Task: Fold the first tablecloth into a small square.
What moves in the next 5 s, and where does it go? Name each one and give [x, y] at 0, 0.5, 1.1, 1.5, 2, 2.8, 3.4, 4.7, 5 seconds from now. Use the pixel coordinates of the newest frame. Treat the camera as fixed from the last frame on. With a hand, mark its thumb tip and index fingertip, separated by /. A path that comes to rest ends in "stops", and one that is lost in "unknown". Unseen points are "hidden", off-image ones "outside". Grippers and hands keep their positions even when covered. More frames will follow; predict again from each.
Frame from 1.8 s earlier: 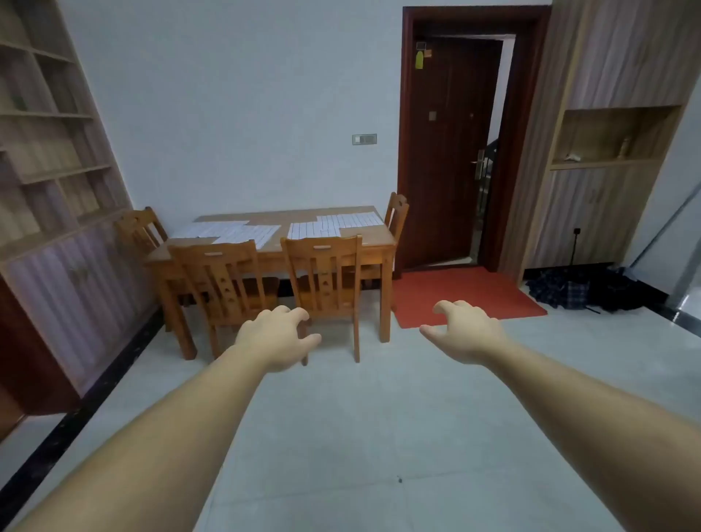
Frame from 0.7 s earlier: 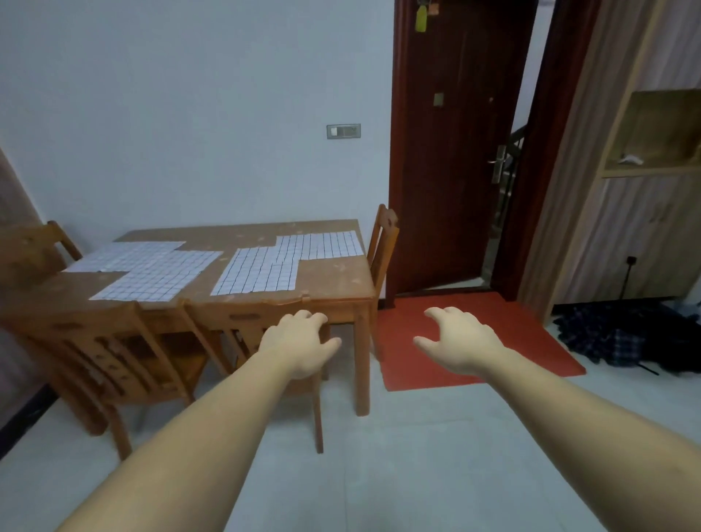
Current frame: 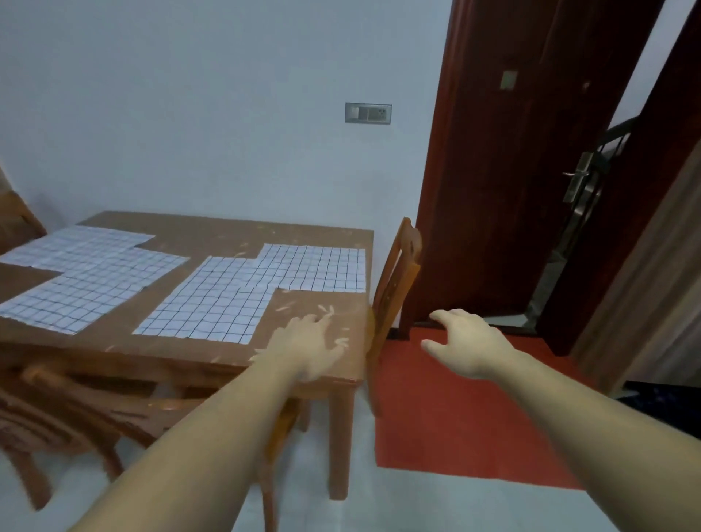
white checkered cloth: [310, 268] [310, 268] [310, 268] [310, 268] [310, 268] [320, 259] [318, 242] [317, 222] [307, 229]
left hand: [347, 343]/[332, 316] [382, 250]/[367, 241] [338, 244]/[322, 245] [333, 265]/[319, 268] [359, 270]/[338, 273] [352, 265]/[351, 270] [349, 228]/[342, 230] [328, 186]/[339, 189] [322, 188]/[323, 191]
right hand: [420, 338]/[430, 311] [429, 233]/[428, 222] [359, 227]/[354, 221] [341, 253]/[333, 251] [360, 269]/[336, 262] [360, 256]/[353, 259] [346, 215]/[345, 217] [339, 178]/[324, 171] [341, 206]/[318, 188]

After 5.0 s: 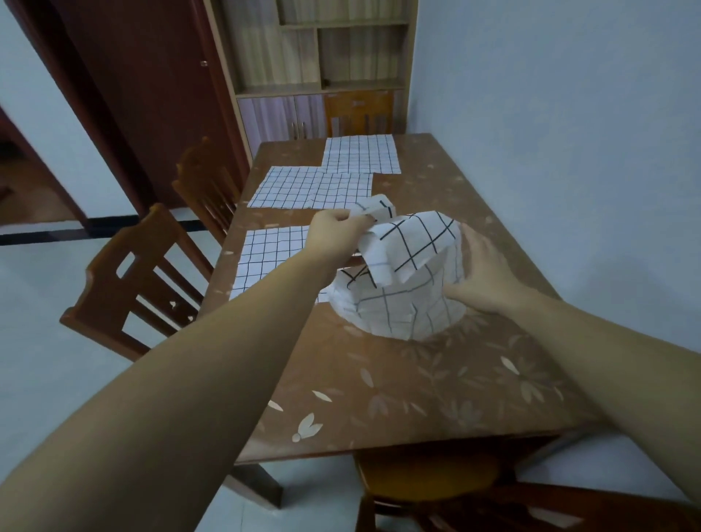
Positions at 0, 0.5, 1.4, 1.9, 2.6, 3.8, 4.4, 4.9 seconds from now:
white checkered cloth: [400, 274] [380, 277] [387, 286] [342, 326] [340, 325] stops
left hand: [370, 223]/[369, 230] [334, 250]/[347, 243] [331, 277]/[341, 266] [264, 332]/[269, 325] [273, 332]/[266, 338] [272, 343]/[251, 332] [298, 336]/[291, 347] [278, 343]/[280, 348]
right hand: [439, 289]/[461, 226] [418, 302]/[430, 252] [430, 242]/[431, 241] [353, 340]/[352, 309] [339, 385]/[336, 342] [343, 344]/[347, 348] [381, 351]/[350, 311] [398, 319]/[396, 326]

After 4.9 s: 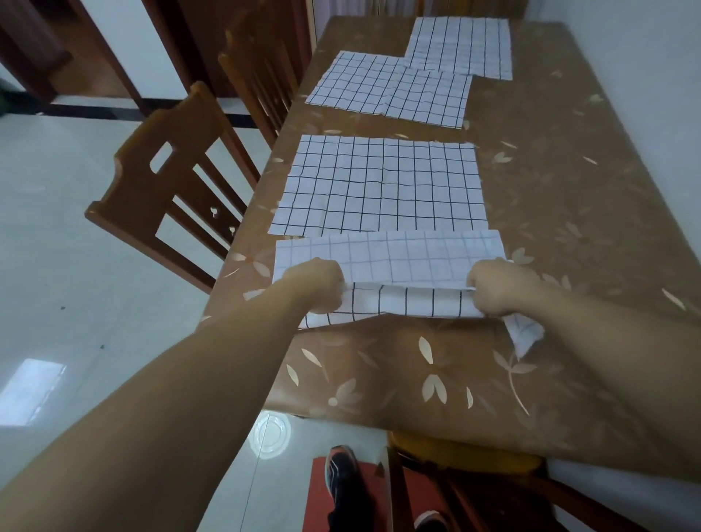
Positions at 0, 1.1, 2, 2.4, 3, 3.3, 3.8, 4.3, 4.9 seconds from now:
white checkered cloth: [394, 274] [416, 310] [415, 311] [417, 311] [415, 310] [412, 310] [416, 310] stops
left hand: [326, 293]/[328, 300] [398, 294]/[397, 264] [396, 312]/[393, 281] [402, 320]/[402, 289] [355, 294]/[352, 268] [354, 295]/[350, 267] [447, 343]/[448, 308] [498, 390]/[502, 379] [525, 341]/[530, 336]
right hand: [490, 295]/[485, 303] [441, 306]/[441, 278] [425, 324]/[435, 296] [424, 334]/[434, 305] [359, 294]/[369, 266] [409, 315]/[424, 289] [506, 346]/[519, 319] [542, 385]/[543, 367] [563, 349]/[551, 325]

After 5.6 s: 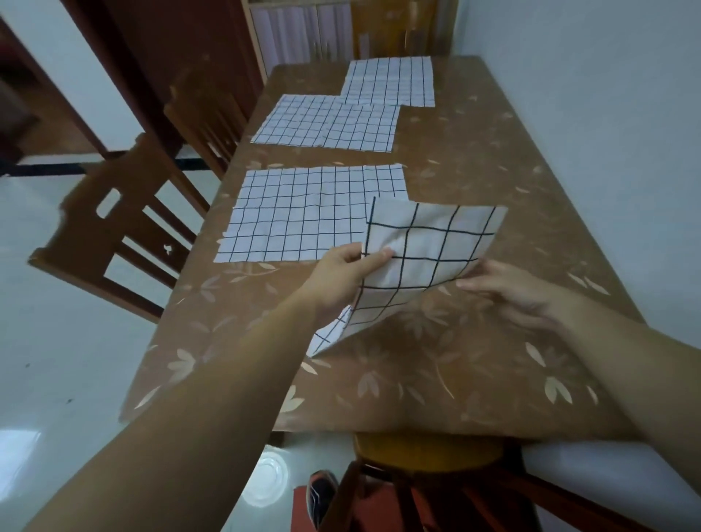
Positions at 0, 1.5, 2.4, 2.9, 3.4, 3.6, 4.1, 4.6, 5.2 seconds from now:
white checkered cloth: [411, 258] [372, 266] [371, 274] [370, 268] [432, 298] [417, 330] [417, 346] [405, 337] [406, 342]
left hand: [396, 253]/[380, 270] [322, 234]/[324, 219] [378, 212]/[374, 216] [382, 214]/[381, 213] [366, 296]/[364, 299] [356, 294]/[358, 294] [415, 327]/[418, 311] [435, 308]/[444, 327] [386, 326]/[385, 309]
right hand: [453, 286]/[443, 269] [417, 222]/[422, 209] [395, 239]/[407, 251] [387, 233]/[397, 240] [457, 244]/[462, 250] [466, 320]/[463, 316] [468, 344]/[468, 349] [438, 317]/[433, 327] [439, 323]/[433, 328]

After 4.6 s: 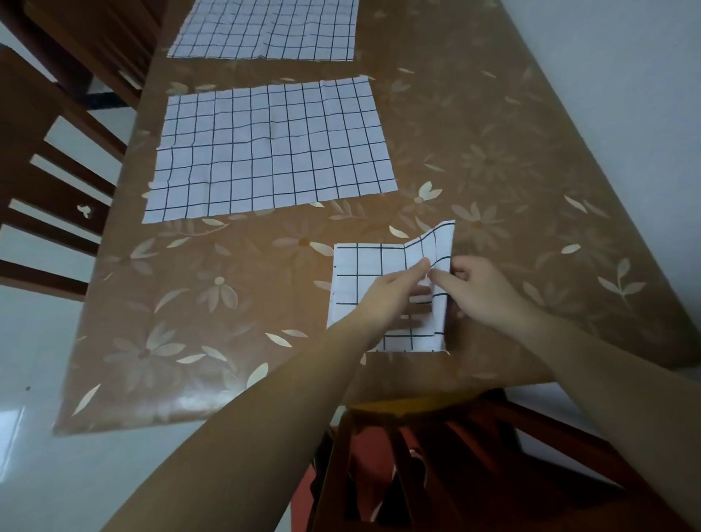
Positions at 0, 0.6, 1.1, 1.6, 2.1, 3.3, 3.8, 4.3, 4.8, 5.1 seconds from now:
left hand: [427, 257]/[436, 277] [367, 283]/[365, 261] [347, 270]/[334, 237] [376, 294]/[377, 261] [392, 281]/[386, 245] [397, 304]/[393, 261] [365, 336]/[353, 249] [362, 336]/[350, 256] [359, 339]/[364, 313] [360, 344]/[364, 316]
right hand: [430, 268]/[424, 279] [429, 273]/[423, 279] [395, 308]/[389, 278] [390, 306]/[388, 277] [399, 281]/[403, 248] [385, 271]/[390, 236] [391, 275]/[398, 234] [414, 359]/[408, 310] [407, 278]/[409, 272] [410, 300]/[412, 307]

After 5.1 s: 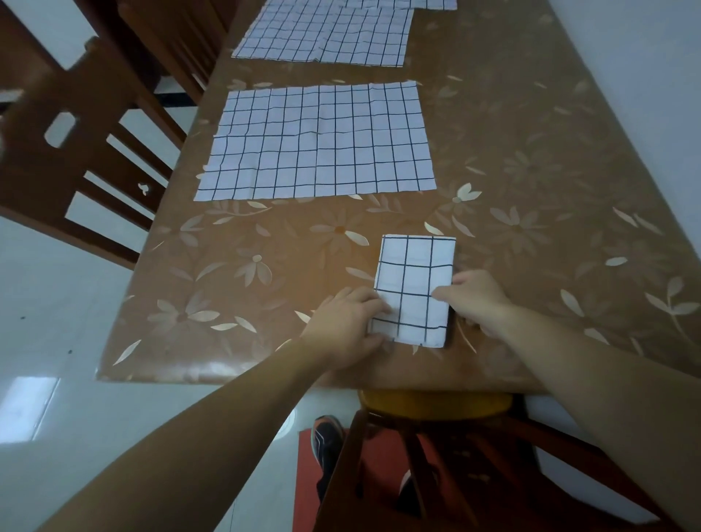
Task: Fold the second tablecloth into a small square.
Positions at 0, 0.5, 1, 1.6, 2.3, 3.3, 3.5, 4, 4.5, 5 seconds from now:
white checkered cloth: [414, 289] [462, 295] stops
white checkered cloth: [318, 138] [318, 138] [318, 138] [318, 138] [318, 138] [318, 138] [318, 138] [318, 138] [283, 155] [264, 116]
left hand: [385, 331]/[392, 305] [387, 330]/[398, 308] [255, 245]/[263, 215] [137, 170]/[159, 142] [108, 109]/[142, 99] [212, 89]/[237, 90] [206, 112]/[241, 106] [192, 123]/[229, 113] [192, 104]/[197, 110] [152, 13]/[150, 22]
right hand: [439, 295]/[441, 303] [490, 270]/[501, 268] [349, 235]/[356, 224] [216, 179]/[240, 186] [152, 130]/[190, 126] [197, 133]/[226, 139] [192, 136]/[226, 147] [172, 158]/[210, 154] [162, 169]/[167, 173] [122, 86]/[143, 89]

